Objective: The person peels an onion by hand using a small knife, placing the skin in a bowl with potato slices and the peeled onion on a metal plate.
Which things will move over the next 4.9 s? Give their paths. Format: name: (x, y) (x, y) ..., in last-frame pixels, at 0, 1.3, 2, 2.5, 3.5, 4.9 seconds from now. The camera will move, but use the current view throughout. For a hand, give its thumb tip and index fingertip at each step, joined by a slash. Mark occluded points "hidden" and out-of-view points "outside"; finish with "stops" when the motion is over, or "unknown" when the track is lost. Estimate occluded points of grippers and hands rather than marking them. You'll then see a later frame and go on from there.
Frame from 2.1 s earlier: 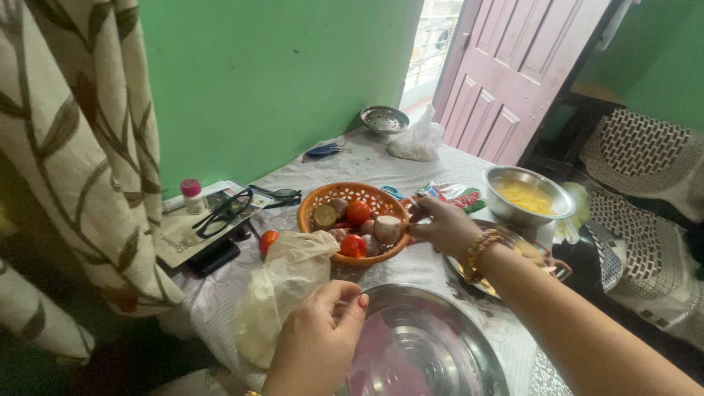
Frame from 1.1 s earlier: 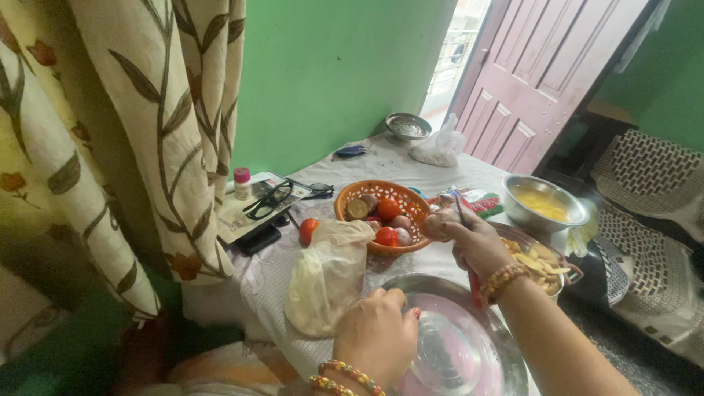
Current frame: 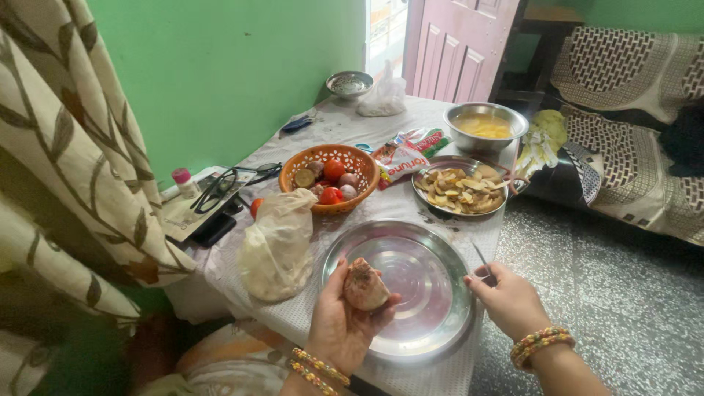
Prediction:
red onion: (365, 287) (409, 301) (410, 305) (406, 302) (403, 294) (403, 292)
small red-handled knife: (486, 270) (432, 282) (424, 289) (416, 291) (412, 291) (415, 298)
left hand: (341, 262)/(375, 271) (391, 273)/(413, 270) (393, 273)/(415, 277) (384, 271)/(408, 271) (382, 268)/(403, 265) (377, 272)/(400, 266)
right hand: (467, 279)/(481, 274) (411, 343)/(433, 292) (404, 345)/(420, 296) (405, 336)/(407, 292) (414, 318)/(400, 308) (416, 314)/(409, 294)

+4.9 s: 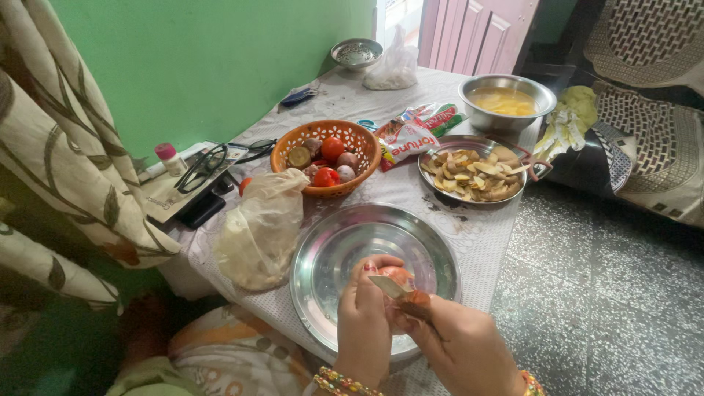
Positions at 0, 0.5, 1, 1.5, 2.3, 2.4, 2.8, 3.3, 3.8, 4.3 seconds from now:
red onion: (396, 295) (393, 289) (311, 258) (302, 271) (344, 279) (355, 279) (377, 295) (393, 306) (391, 304) (372, 297)
small red-handled knife: (410, 301) (404, 319) (502, 235) (485, 247) (490, 243) (485, 240) (439, 278) (424, 302) (411, 306) (393, 338)
onion end piece with skin: (415, 301) (412, 325) (500, 231) (474, 262) (481, 266) stops
left hand: (367, 270)/(396, 263) (367, 271)/(392, 270) (287, 231)/(310, 227) (283, 232)/(307, 234) (321, 243)/(343, 244) (336, 250)/(351, 247) (368, 263)/(373, 262) (380, 271)/(390, 262) (379, 265)/(388, 263) (352, 263)/(368, 265)
right hand: (410, 320)/(403, 297) (409, 332)/(421, 322) (499, 248)/(507, 267) (485, 256)/(492, 267) (488, 248)/(485, 259) (481, 250)/(475, 257) (426, 294)/(433, 290) (398, 333)/(426, 313) (400, 328)/(412, 319) (387, 342)/(421, 340)

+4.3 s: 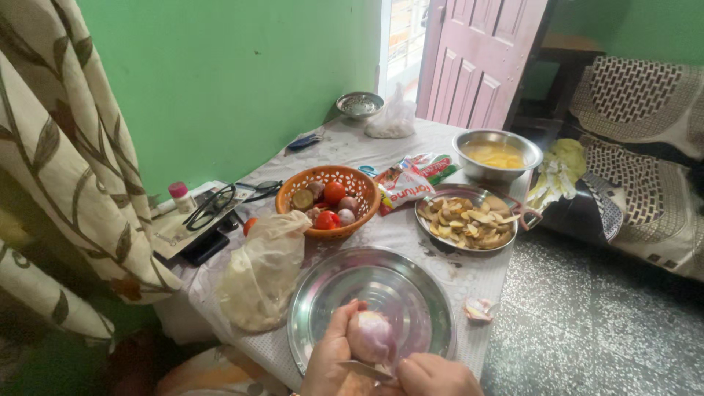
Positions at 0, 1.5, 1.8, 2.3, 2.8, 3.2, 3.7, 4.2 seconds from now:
red onion: (371, 337) (384, 378) (377, 372) (369, 364) (371, 341) (378, 340) (401, 323) (395, 330)
small red-handled knife: (391, 379) (382, 327) (383, 322) (383, 324) (414, 317) (409, 336) (438, 331) (436, 331)
left hand: (352, 301)/(367, 304) (387, 323)/(400, 323) (382, 314)/(395, 323) (370, 305)/(383, 319) (355, 300)/(371, 300) (357, 307)/(364, 301) (364, 300)/(371, 293) (365, 300)/(412, 315)
right hand: (384, 383)/(417, 382) (403, 356)/(399, 334) (405, 353)/(403, 324) (407, 353)/(404, 323) (428, 344)/(421, 317) (394, 362)/(399, 336) (425, 338)/(414, 320) (418, 352)/(415, 315)

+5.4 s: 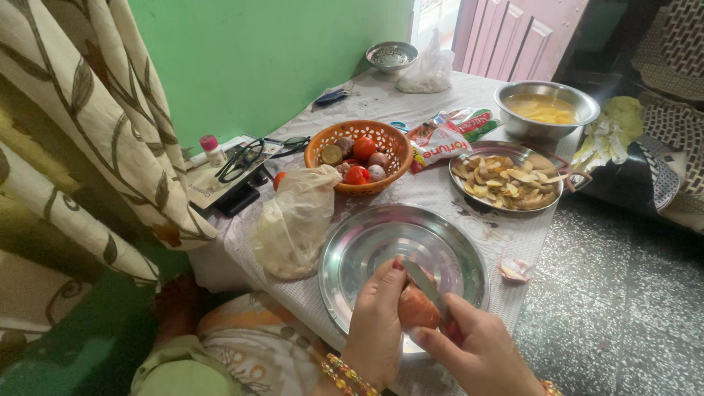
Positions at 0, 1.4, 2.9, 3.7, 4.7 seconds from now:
red onion: (417, 308) (413, 314) (389, 273) (386, 260) (382, 273)
small red-handled knife: (440, 306) (420, 298) (431, 292) (519, 260) (526, 180)
strip of reddish onion skin: hidden (429, 304) (445, 300) (519, 259) (496, 193)
left hand: (395, 267)/(419, 273) (395, 259)/(419, 279) (361, 256)/(409, 263) (363, 246)/(383, 246) (370, 264)/(377, 273)
right hand: (417, 332)/(447, 331) (435, 326)/(441, 319) (448, 320)/(445, 304) (514, 276)/(507, 267) (529, 192)/(524, 188)

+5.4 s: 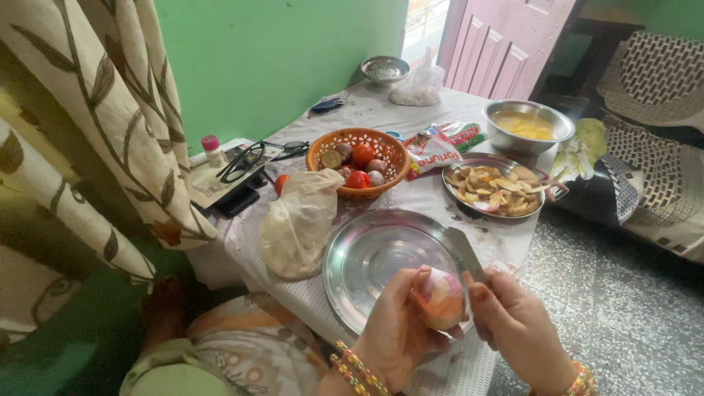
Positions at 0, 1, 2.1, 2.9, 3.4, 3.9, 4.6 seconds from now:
red onion: (439, 298) (449, 309) (434, 292) (427, 294) (413, 289) (431, 286) (423, 274)
small red-handled knife: (479, 275) (463, 289) (466, 288) (438, 293) (421, 310) (437, 300) (456, 290)
bunch of pink and brown onion peels: hidden hidden (420, 305) (428, 310) (425, 318) (430, 306) (431, 324)
left hand: (423, 269)/(457, 291) (424, 271)/(455, 285) (407, 260)/(434, 263) (399, 265)/(425, 270) (375, 264)/(414, 269) (414, 261)/(443, 269) (390, 254)/(441, 259)
right hand: (477, 290)/(464, 287) (453, 314)/(454, 306) (436, 321)/(463, 299) (433, 323)/(456, 313) (419, 332)/(441, 322) (436, 319)/(459, 315) (447, 302)/(457, 278)

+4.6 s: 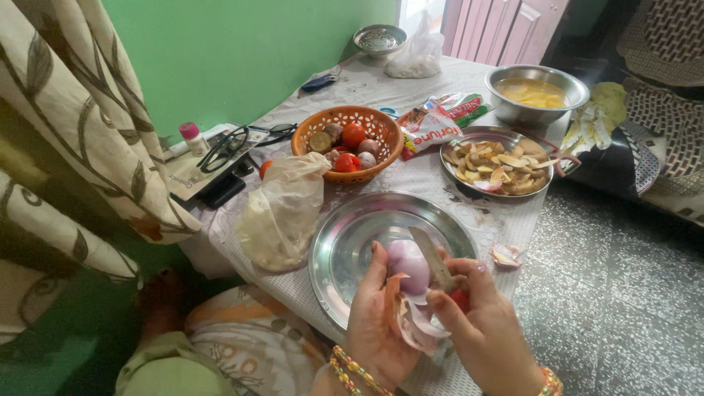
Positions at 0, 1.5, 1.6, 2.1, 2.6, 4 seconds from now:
red onion: (407, 267) (399, 263) (401, 263) (421, 272) (401, 275) (369, 258)
small red-handled knife: (447, 282) (435, 287) (441, 286) (510, 257) (517, 246) (517, 140)
bunch of pink and brown onion peels: (416, 322) (414, 315) (423, 310) (491, 275) (503, 263) (494, 160)
left hand: (370, 246)/(428, 250) (363, 252)/(384, 239) (366, 248)/(385, 235) (400, 252)/(411, 242) (378, 248)/(390, 248) (343, 229)/(368, 232)
right hand: (436, 295)/(448, 268) (417, 298)/(417, 288) (430, 296)/(421, 287) (500, 261)/(485, 256) (504, 261)/(507, 250) (493, 155)/(516, 144)

